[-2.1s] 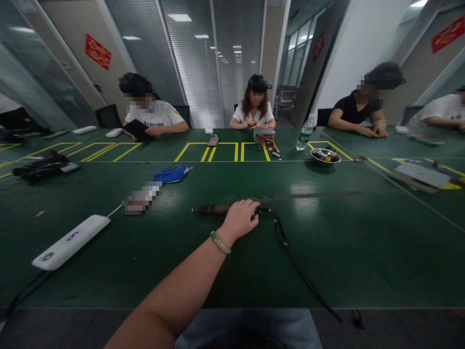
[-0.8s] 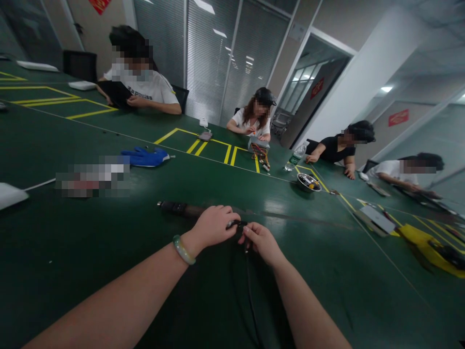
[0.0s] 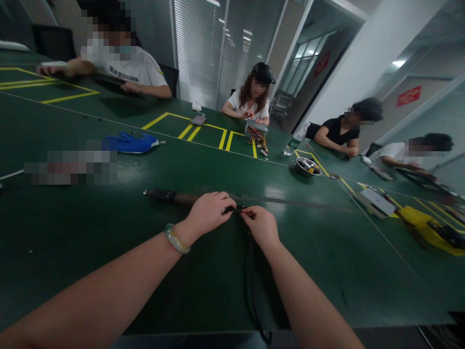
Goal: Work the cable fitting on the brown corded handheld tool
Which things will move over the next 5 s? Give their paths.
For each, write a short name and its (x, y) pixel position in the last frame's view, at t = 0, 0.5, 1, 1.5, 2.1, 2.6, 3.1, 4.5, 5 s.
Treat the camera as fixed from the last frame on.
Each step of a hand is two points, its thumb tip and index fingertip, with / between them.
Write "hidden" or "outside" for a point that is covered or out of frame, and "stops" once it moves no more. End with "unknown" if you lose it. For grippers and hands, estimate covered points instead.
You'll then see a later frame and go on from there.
brown corded electric screwdriver: (192, 200) (190, 200) (191, 201) (191, 200) (191, 201) (191, 201) (191, 200) (334, 240) (334, 235)
left hand: (232, 212)/(234, 208) (233, 213)/(233, 209) (231, 213)/(234, 208) (231, 212)/(233, 210) (231, 211)/(233, 210) (230, 211)/(231, 211) (229, 212)/(232, 210) (235, 231)/(249, 233) (235, 233)/(248, 234)
right hand: (244, 214)/(242, 213) (238, 214)/(238, 215) (240, 214)/(239, 216) (239, 214)/(239, 216) (240, 211)/(238, 212) (237, 211)/(238, 214) (239, 209)/(238, 210) (354, 278)/(352, 290) (348, 272)/(350, 261)

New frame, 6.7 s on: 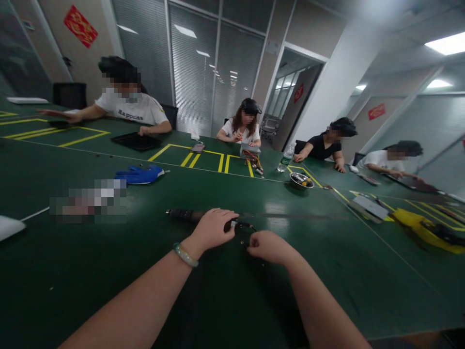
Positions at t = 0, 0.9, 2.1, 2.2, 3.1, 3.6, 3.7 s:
left hand: (234, 226)/(240, 215) (236, 232)/(237, 226) (238, 231)/(239, 230) stops
right hand: (251, 251)/(255, 251) (248, 236)/(249, 238) (244, 234)/(243, 235) (244, 234)/(243, 235) (242, 231)/(243, 234) stops

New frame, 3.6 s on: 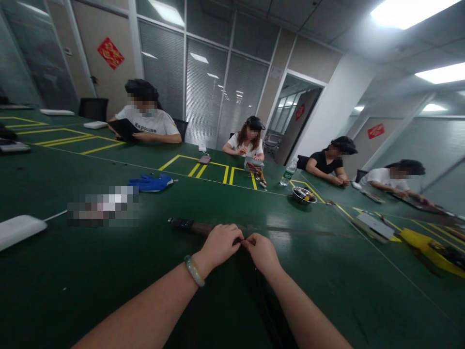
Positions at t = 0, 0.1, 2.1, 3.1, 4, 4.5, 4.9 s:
brown corded electric screwdriver: (205, 230) (205, 229) (340, 261) (209, 227) stops
left hand: (240, 243)/(242, 241) (239, 243)/(242, 241) (246, 257)/(254, 256) (234, 245)/(242, 220) (238, 242)/(240, 236) (239, 242)/(241, 238) (238, 242)/(242, 240)
right hand: (245, 242)/(247, 246) (245, 242)/(247, 246) (350, 279)/(356, 276) (247, 231)/(250, 225) (248, 243)/(247, 244) (252, 244)/(252, 245) (248, 245)/(249, 246)

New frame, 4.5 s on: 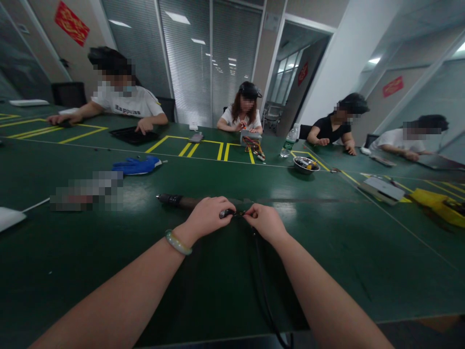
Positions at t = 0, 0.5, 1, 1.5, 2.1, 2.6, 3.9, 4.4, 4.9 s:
brown corded electric screwdriver: (197, 205) (197, 204) (197, 204) (197, 204) (197, 204) (196, 205) (330, 216) (330, 218) (328, 213)
left hand: (232, 216)/(235, 212) (231, 215)/(236, 213) (232, 215)/(235, 213) (231, 216)/(235, 213) (231, 215)/(234, 210) (230, 216)/(233, 210) (235, 221)/(242, 220) stops
right hand: (247, 216)/(248, 218) (243, 218)/(245, 219) (241, 217)/(244, 219) (240, 216)/(243, 218) (239, 214)/(243, 217) (240, 214)/(242, 216) (361, 249)/(367, 257) (358, 254)/(361, 262) (337, 228)/(358, 222)

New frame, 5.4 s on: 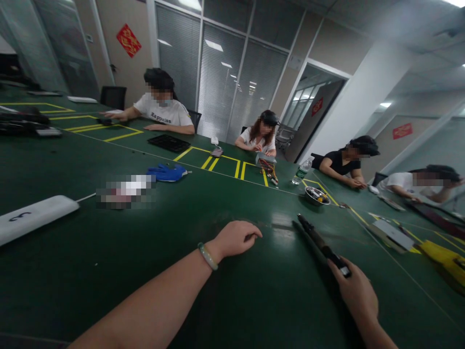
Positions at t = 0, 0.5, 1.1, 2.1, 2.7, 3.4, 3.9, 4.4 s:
brown corded electric screwdriver: (322, 246) (216, 223) (217, 223) (218, 224) (216, 224) (216, 223) (216, 223) (238, 223)
left hand: (255, 237)/(263, 237) (250, 231)/(256, 231) (251, 225)/(255, 216) (251, 236)/(252, 232) (251, 235)/(253, 234) (251, 235)/(252, 233) (251, 235)/(252, 229) (256, 242)/(263, 242)
right hand: (332, 261)/(336, 256) (240, 235)/(239, 230) (264, 259)/(270, 259) (261, 238)/(261, 237) (260, 239)/(260, 239) (257, 238)/(258, 238) (256, 235)/(257, 237) (277, 229)/(277, 234)

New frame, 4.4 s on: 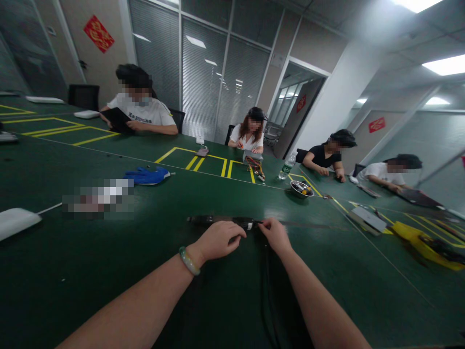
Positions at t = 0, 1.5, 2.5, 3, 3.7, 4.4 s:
brown corded electric screwdriver: (222, 222) (343, 245) (201, 221) (200, 223) (205, 224) (205, 224)
left hand: (239, 238)/(246, 238) (242, 251)/(247, 252) (234, 227)/(241, 224) (232, 224)/(236, 217) (236, 236)/(239, 230) (239, 235)/(240, 232)
right hand: (262, 225)/(262, 229) (348, 257)/(365, 263) (227, 229)/(224, 224) (245, 244)/(252, 245) (245, 243)/(245, 244) (246, 240)/(245, 239)

